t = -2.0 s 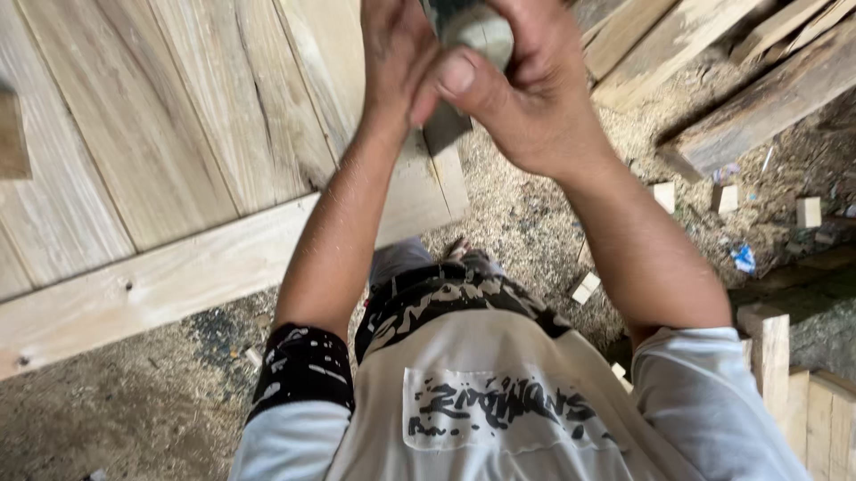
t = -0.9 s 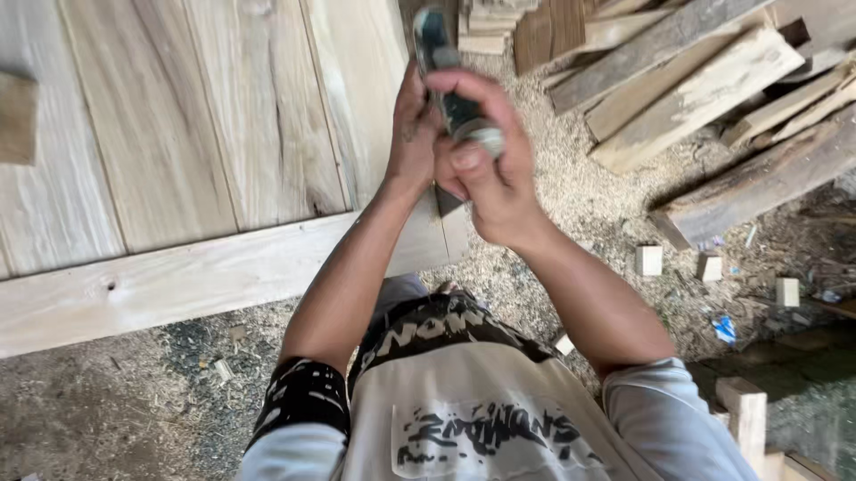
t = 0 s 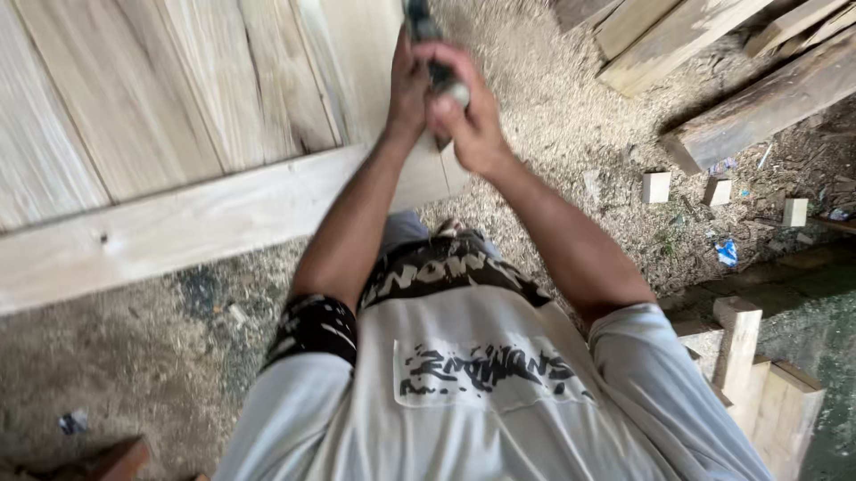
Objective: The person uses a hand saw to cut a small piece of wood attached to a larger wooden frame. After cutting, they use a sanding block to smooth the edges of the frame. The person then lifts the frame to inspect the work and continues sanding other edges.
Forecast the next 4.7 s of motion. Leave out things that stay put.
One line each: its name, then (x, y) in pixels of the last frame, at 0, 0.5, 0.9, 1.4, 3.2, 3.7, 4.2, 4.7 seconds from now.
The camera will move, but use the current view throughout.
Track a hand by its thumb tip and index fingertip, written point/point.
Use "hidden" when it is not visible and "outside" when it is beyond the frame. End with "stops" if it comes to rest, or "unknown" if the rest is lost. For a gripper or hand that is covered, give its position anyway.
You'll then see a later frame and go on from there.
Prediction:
hand saw with green-grey handle: (435, 67) (433, 61) (434, 26) (438, 20) (474, 79) (470, 124) (432, 38) (446, 119)
left hand: (444, 39)/(444, 21) (440, 56)/(437, 37) (437, 30)/(429, 8) (441, 25)/(442, 7) (473, 50)/(467, 28) (500, 88)/(485, 47) (442, 40)/(440, 26) (443, 10)/outside
right hand: (457, 70)/(429, 16) (429, 85)/(411, 39) (433, 55)/(415, 10) (441, 59)/(421, 16) (469, 130)/(456, 82) (464, 194)/(456, 133) (430, 123)/(410, 81) (440, 82)/(415, 51)

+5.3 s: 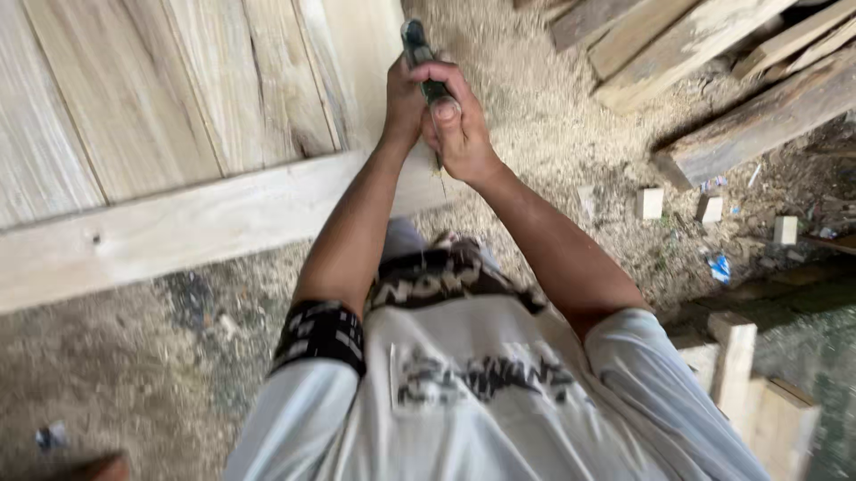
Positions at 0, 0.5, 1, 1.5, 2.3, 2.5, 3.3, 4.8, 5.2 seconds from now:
hand saw with green-grey handle: (431, 88) (423, 85) (438, 74) (448, 61) (439, 70) (439, 93) (431, 99) (461, 96) (467, 118)
left hand: (441, 55)/(446, 44) (449, 40)/(443, 41) (445, 65)/(447, 52) (442, 70)/(448, 59) (448, 79)/(445, 71) (445, 89)/(444, 75) (436, 36)/(438, 23) outside/(446, 13) (458, 15)/(456, 22)
right hand: (439, 89)/(411, 57) (450, 59)/(410, 23) (466, 87)/(424, 58) (480, 80)/(465, 41) (453, 96)/(428, 72) (452, 115)/(427, 81) (436, 50)/(413, 29) (486, 4)/(462, 13) (496, 67)/(460, 22)

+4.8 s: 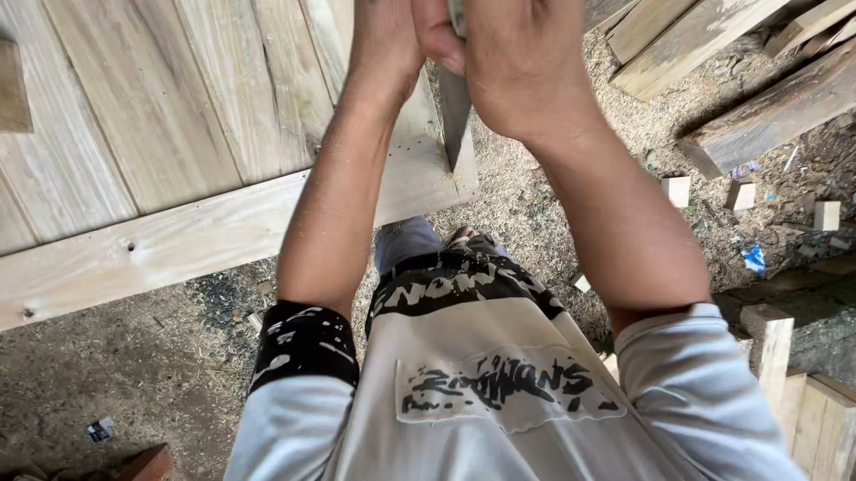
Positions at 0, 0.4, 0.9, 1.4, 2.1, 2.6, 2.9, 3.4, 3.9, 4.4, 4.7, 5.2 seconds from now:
hand saw with green-grey handle: (455, 96) (462, 118) (464, 127) (463, 106) (480, 92) (514, 77) (439, 118) (428, 67) (425, 63) (440, 113) (479, 85) (469, 85)
left hand: outside/(437, 11) (449, 12)/(448, 19) (436, 49)/(435, 28) (440, 49)/(436, 27) (448, 51)/(430, 15) (441, 45)/(428, 15) (435, 88)/(430, 61) (443, 39)/(441, 22) (439, 55)/(434, 38) (429, 86)/(424, 54) (429, 78)/(422, 46) (444, 67)/(421, 17)
right hand: (462, 10)/(443, 18) (480, 71)/(443, 27) (478, 94)/(454, 47) (490, 88)/(463, 67) (494, 123)/(450, 91) (507, 166)/(454, 111) (453, 153)/(422, 112) (430, 38)/(404, 11) (430, 62)/(406, 40) (450, 118)/(422, 77) (495, 159)/(454, 98) (525, 149)/(465, 72)

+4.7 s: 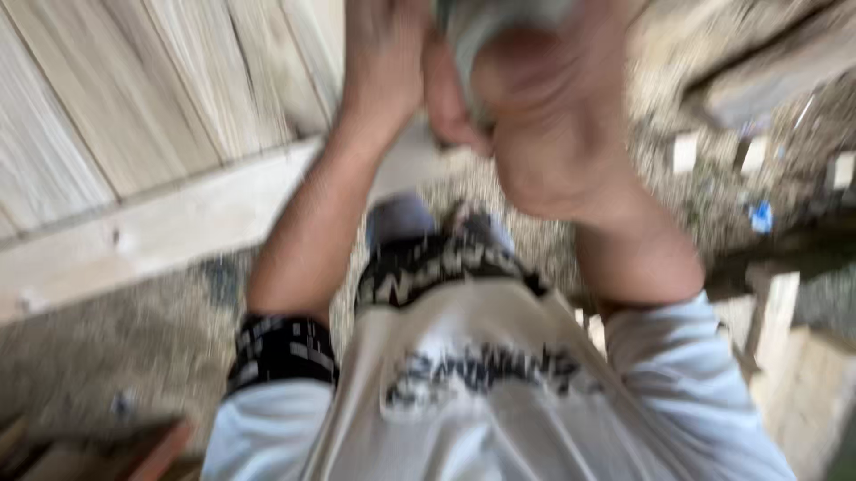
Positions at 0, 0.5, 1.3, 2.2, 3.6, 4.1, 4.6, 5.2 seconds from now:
hand saw with green-grey handle: (468, 40) (456, 41) (425, 100) (448, 68) (445, 87) (480, 169) (555, 365) (494, 337)
left hand: (415, 31)/outside (429, 17)/outside (450, 77)/(402, 19) (427, 17)/outside (434, 70)/(422, 35) (447, 97)/(416, 46) (465, 230)/(473, 164) (397, 134)/(371, 91)
right hand: (483, 134)/(437, 58) (517, 122)/(448, 27) (442, 140)/(404, 93) (456, 63)/(409, 13) (471, 149)/(433, 98) (540, 281)/(469, 170) outside/(600, 347) (507, 462)/(547, 390)

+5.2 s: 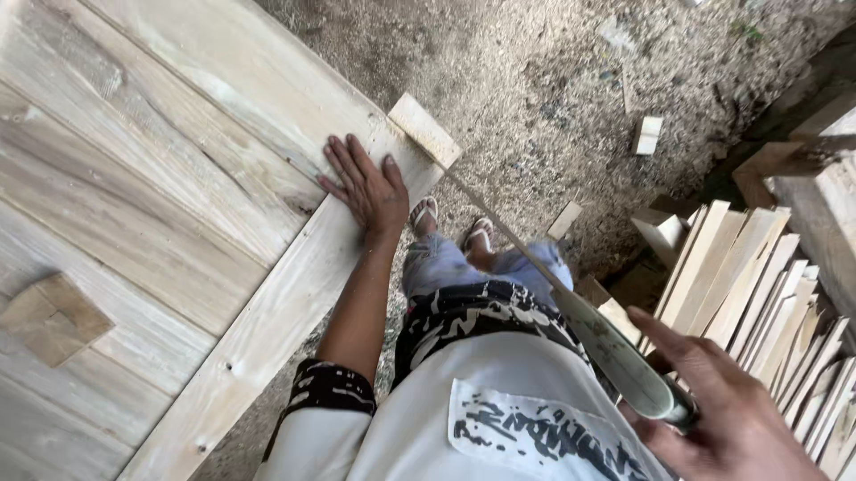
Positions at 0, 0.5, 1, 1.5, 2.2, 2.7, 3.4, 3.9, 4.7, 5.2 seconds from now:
hand saw with green-grey handle: (562, 294) (604, 324) (438, 166) (417, 152) (435, 158) (456, 170) (430, 151) (404, 124) (555, 287) (478, 209)
right hand: (638, 411)/(644, 320) (673, 426)/(660, 343) (479, 250)/(471, 196) (464, 228)/(457, 178) (482, 253)/(479, 198) (515, 276)/(505, 217) (469, 228)/(465, 181) (448, 200)/(444, 155) (609, 367)/(594, 295) (545, 305)/(531, 243)

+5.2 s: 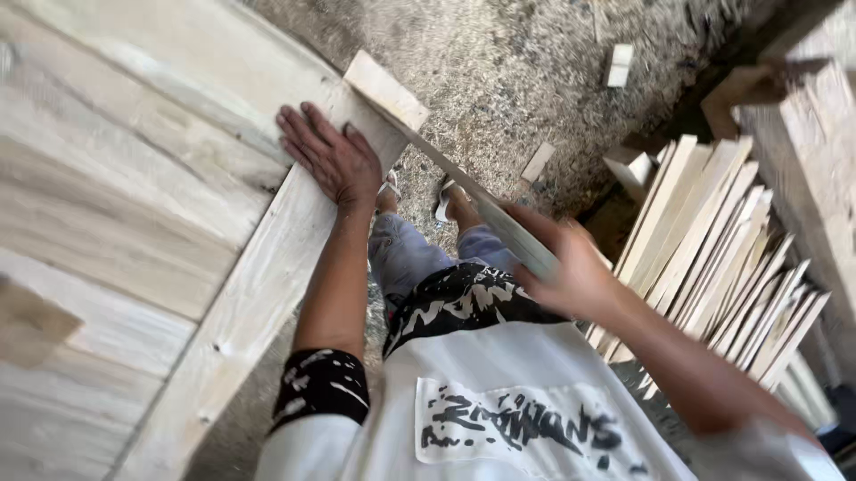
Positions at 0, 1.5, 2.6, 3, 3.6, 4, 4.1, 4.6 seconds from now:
hand saw with green-grey handle: (455, 174) (400, 114) (419, 133) (540, 242) (543, 241) (407, 120) (429, 125) (488, 188)
right hand: (525, 268)/(509, 206) (466, 195)/(450, 143) (497, 225)/(484, 170) (602, 338)/(590, 275) (601, 335)/(591, 274) (463, 205)/(451, 147) (482, 228)/(472, 164) (542, 291)/(529, 223)

